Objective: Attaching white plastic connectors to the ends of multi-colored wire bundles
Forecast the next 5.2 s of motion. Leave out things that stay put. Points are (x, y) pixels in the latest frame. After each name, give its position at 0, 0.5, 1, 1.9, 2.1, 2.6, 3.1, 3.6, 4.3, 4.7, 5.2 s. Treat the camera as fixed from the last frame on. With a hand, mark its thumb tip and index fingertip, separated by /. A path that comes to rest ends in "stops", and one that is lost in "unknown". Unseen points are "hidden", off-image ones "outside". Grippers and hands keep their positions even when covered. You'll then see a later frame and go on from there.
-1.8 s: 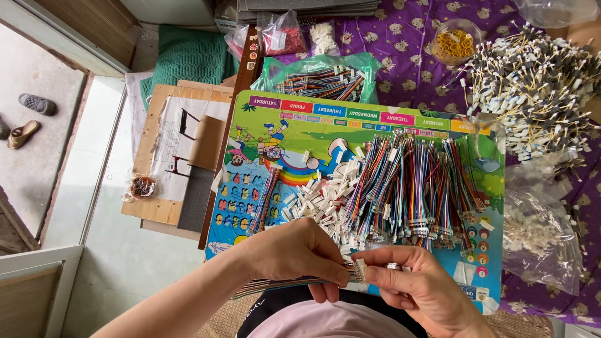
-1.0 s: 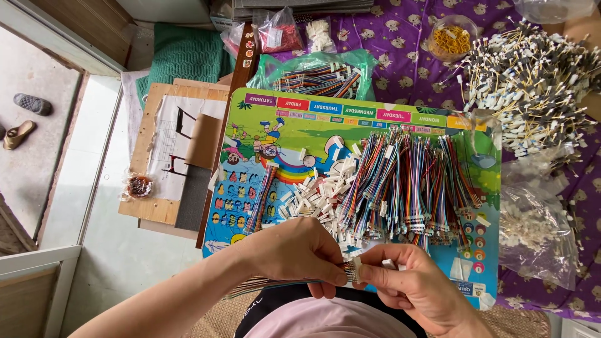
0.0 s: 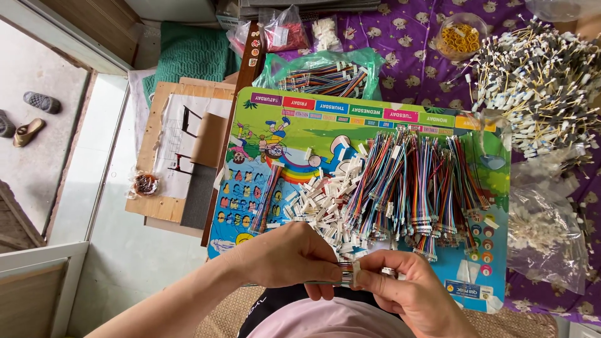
multi-colored wire bundle: (305, 281) (310, 281) (311, 274) (303, 277) (301, 280) (308, 280) (316, 281) (279, 253) (272, 216) stops
multi-colored wire bundle: hidden hidden hidden hidden hidden hidden hidden hidden (387, 215) (361, 229) (349, 236)
handful of white plastic connectors: (389, 273) (385, 272) (381, 267) (380, 262) (382, 265) hidden hidden hidden hidden hidden hidden
left hand: (341, 275)/(334, 293) (343, 276)/(339, 293) (340, 261)/(330, 282) (331, 255)/(316, 270) (328, 254)/(313, 269) (334, 255)/(311, 267) (335, 255)/(316, 270) (317, 235)/(325, 240) (394, 269)/(409, 281) (380, 261)/(383, 269) (361, 233)/(367, 238)
right hand: (354, 274)/(349, 273) (349, 272)/(346, 272) (348, 267)/(351, 265) (354, 265)/(349, 259) (357, 269)/(353, 261) (358, 268)/(352, 265) (360, 267)/(355, 263) (363, 257)/(358, 264) (397, 274)/(384, 251) (371, 282)/(367, 296) (368, 292)/(365, 304)

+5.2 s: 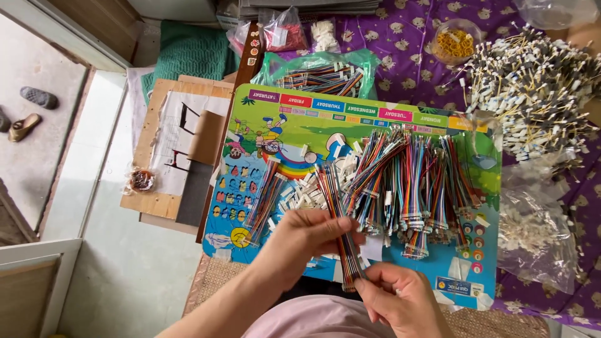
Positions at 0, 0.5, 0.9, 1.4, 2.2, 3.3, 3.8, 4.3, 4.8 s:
multi-colored wire bundle: (339, 227) (342, 282) (342, 290) (338, 287) (323, 285) (311, 258) (304, 284) (301, 282) (297, 277)
handful of white plastic connectors: hidden hidden hidden hidden hidden (385, 256) (372, 280) (402, 289) (404, 291)
white plastic connector: hidden hidden hidden hidden hidden hidden (356, 253) (364, 264) (363, 269)
left hand: (350, 223)/(356, 228) (384, 244)/(370, 264) (372, 264)/(366, 271) (376, 264)/(378, 269) (367, 255)/(374, 260) (345, 238)/(352, 245) (349, 274)/(350, 285) (350, 279)/(352, 289) (347, 277)/(348, 285)
right hand: (357, 283)/(354, 295) (379, 237)/(368, 228) (383, 235)/(369, 244) (377, 241)/(367, 241) (366, 240)/(356, 232) (394, 234)/(358, 212) (361, 253)/(349, 240) (372, 269)/(362, 262) (372, 274)/(362, 264)

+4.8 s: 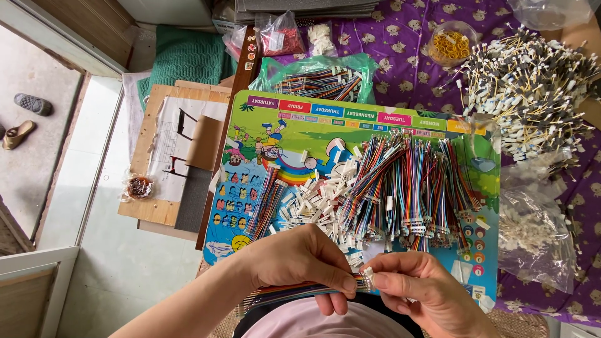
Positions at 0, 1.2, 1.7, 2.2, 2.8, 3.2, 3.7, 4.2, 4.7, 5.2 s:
multi-colored wire bundle: (305, 291) (302, 293) (316, 292) (321, 279) (321, 286) (273, 248) (253, 213) stops
multi-colored wire bundle: hidden hidden hidden hidden hidden hidden (419, 208) (380, 207) (343, 241) (334, 286)
handful of white plastic connectors: (409, 299) (397, 283) (390, 286) hidden hidden hidden (447, 275) hidden hidden hidden
white plastic connector: (368, 277) (361, 274) (356, 282) (360, 272) (352, 274) (320, 236) (284, 192) stops
left hand: (354, 288)/(355, 296) (353, 285)/(345, 300) (347, 285)/(333, 307) (340, 279)/(330, 295) (349, 279)/(346, 298) (311, 232)/(314, 241) (321, 217)/(325, 214) (381, 260)/(387, 270) (339, 195)/(353, 202) (371, 262)/(372, 268)
right hand: (377, 281)/(366, 271) (358, 275)/(355, 277) (354, 284)/(349, 280) (359, 274)/(353, 264) (351, 273)/(345, 269) (384, 257)/(378, 255) (433, 227)/(447, 252) (374, 269)/(363, 276) (358, 292)/(364, 310) (379, 234)/(364, 239)

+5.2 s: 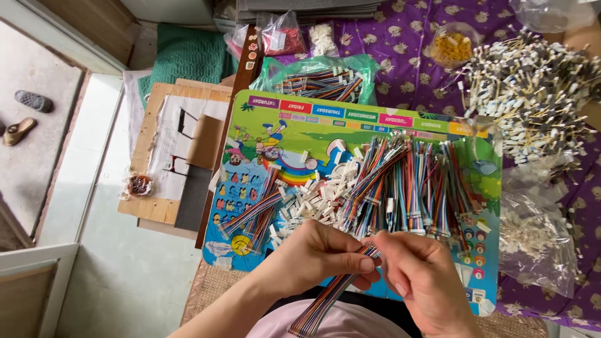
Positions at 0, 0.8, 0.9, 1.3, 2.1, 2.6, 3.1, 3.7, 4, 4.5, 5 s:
multi-colored wire bundle: (333, 289) (324, 278) (322, 294) (314, 299) (300, 293) (298, 293) (300, 299) (315, 284) (315, 280) (255, 203) (244, 202)
handful of white plastic connectors: hidden (402, 278) (394, 289) (399, 295) (409, 308) (402, 286) (394, 287) (393, 284) (386, 280) hidden hidden
white plastic connector: hidden (382, 251) (367, 259) (362, 274) (367, 286) (365, 283) (359, 285) (360, 278) (354, 271) (315, 234) (279, 198)
left hand: (371, 266)/(372, 272) (353, 260)/(359, 271) (361, 282)/(361, 293) (360, 292)/(359, 301) (352, 295)/(341, 308) (351, 295)/(339, 306) (353, 294)/(341, 309) (347, 288)/(333, 306) (343, 279)/(334, 302) (317, 193)/(312, 187) (374, 238)/(372, 227)
right hand: (380, 238)/(364, 242) (379, 257)/(374, 248) (371, 263)/(360, 242) (367, 279)/(355, 271) (372, 286)/(360, 279) (367, 284)/(358, 281) (357, 285)/(353, 285) (358, 281)/(356, 273) (352, 275)/(349, 265) (374, 254)/(363, 257) (374, 229)/(368, 251)

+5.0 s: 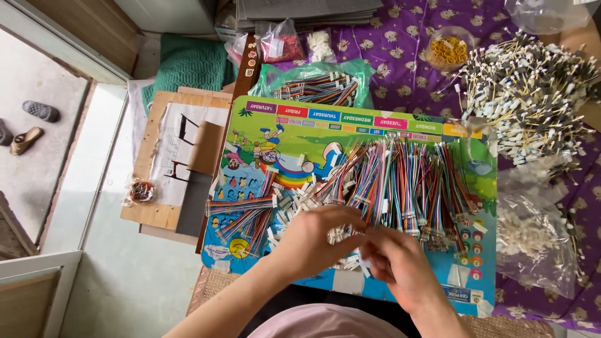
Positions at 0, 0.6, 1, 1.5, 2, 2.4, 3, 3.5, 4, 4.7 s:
multi-colored wire bundle: (379, 195) (351, 219) (323, 238) (325, 275) (317, 275) (309, 278) (302, 287) (304, 293) (291, 282) (290, 287)
handful of white plastic connectors: hidden hidden hidden hidden hidden (389, 279) (382, 299) (391, 301) (400, 303) (389, 285)
white plastic connector: hidden hidden hidden hidden hidden (358, 249) (361, 263) (358, 275) (356, 271) (350, 281)
left hand: (365, 237)/(363, 227) (364, 230)/(374, 230) (346, 205)/(354, 215) (362, 254)/(360, 263) (362, 251)/(363, 260) (349, 269)/(353, 278) (347, 277)/(346, 289) (350, 295)/(353, 301) (341, 284)/(341, 294) (338, 289)/(333, 298)
right hand: (368, 229)/(362, 251) (354, 271)/(342, 277) (357, 272)/(338, 270) (372, 232)/(381, 260) (379, 234)/(360, 239) (371, 251)/(358, 239) (362, 263)/(339, 255) (365, 277)/(351, 270) (367, 272)/(355, 265) (352, 284)/(347, 282)

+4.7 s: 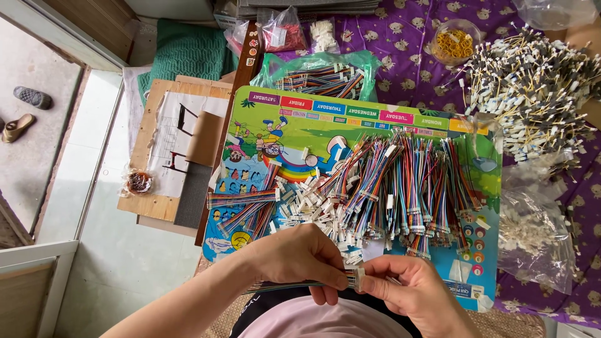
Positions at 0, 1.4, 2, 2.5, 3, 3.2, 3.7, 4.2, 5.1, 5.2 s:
multi-colored wire bundle: (300, 284) (317, 274) (245, 199) (255, 205) stops
multi-colored wire bundle: hidden hidden hidden (371, 187) (367, 216) (364, 215) (349, 239) (349, 288) (343, 278) (343, 280)
white plastic connector: (361, 279) (359, 267) (283, 177) stops
left hand: (346, 286)/(340, 294) (350, 273)/(337, 296) (284, 185)/(278, 164) (374, 194)/(363, 202) (373, 261)/(384, 253) (380, 255)/(354, 272) (342, 188)/(358, 186) (384, 250)/(375, 269) (378, 245)/(381, 255) (379, 247)/(380, 258)
right hand: (357, 280)/(352, 278) (358, 270)/(354, 271) (363, 265)/(357, 266) (391, 239)/(373, 230) (361, 268)/(365, 281) (358, 271)/(343, 272) (357, 295)/(337, 304) (391, 235)/(377, 235) (379, 228)/(365, 228) (379, 228)/(371, 228)

